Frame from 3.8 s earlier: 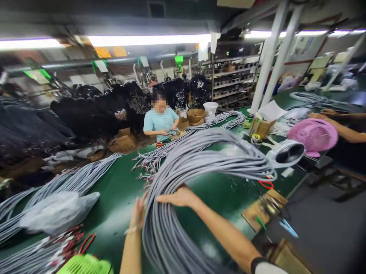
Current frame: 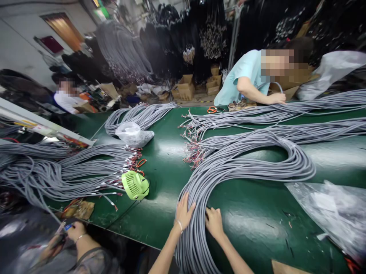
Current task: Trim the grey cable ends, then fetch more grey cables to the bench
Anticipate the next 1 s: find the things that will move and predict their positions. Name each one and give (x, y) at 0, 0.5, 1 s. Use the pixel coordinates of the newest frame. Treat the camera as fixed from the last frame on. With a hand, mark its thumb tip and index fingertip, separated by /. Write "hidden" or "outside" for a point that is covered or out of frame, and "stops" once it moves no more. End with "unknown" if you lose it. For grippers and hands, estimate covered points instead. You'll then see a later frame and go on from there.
left hand: (193, 204)/(189, 194) (183, 239)/(183, 225) (183, 240)/(182, 226)

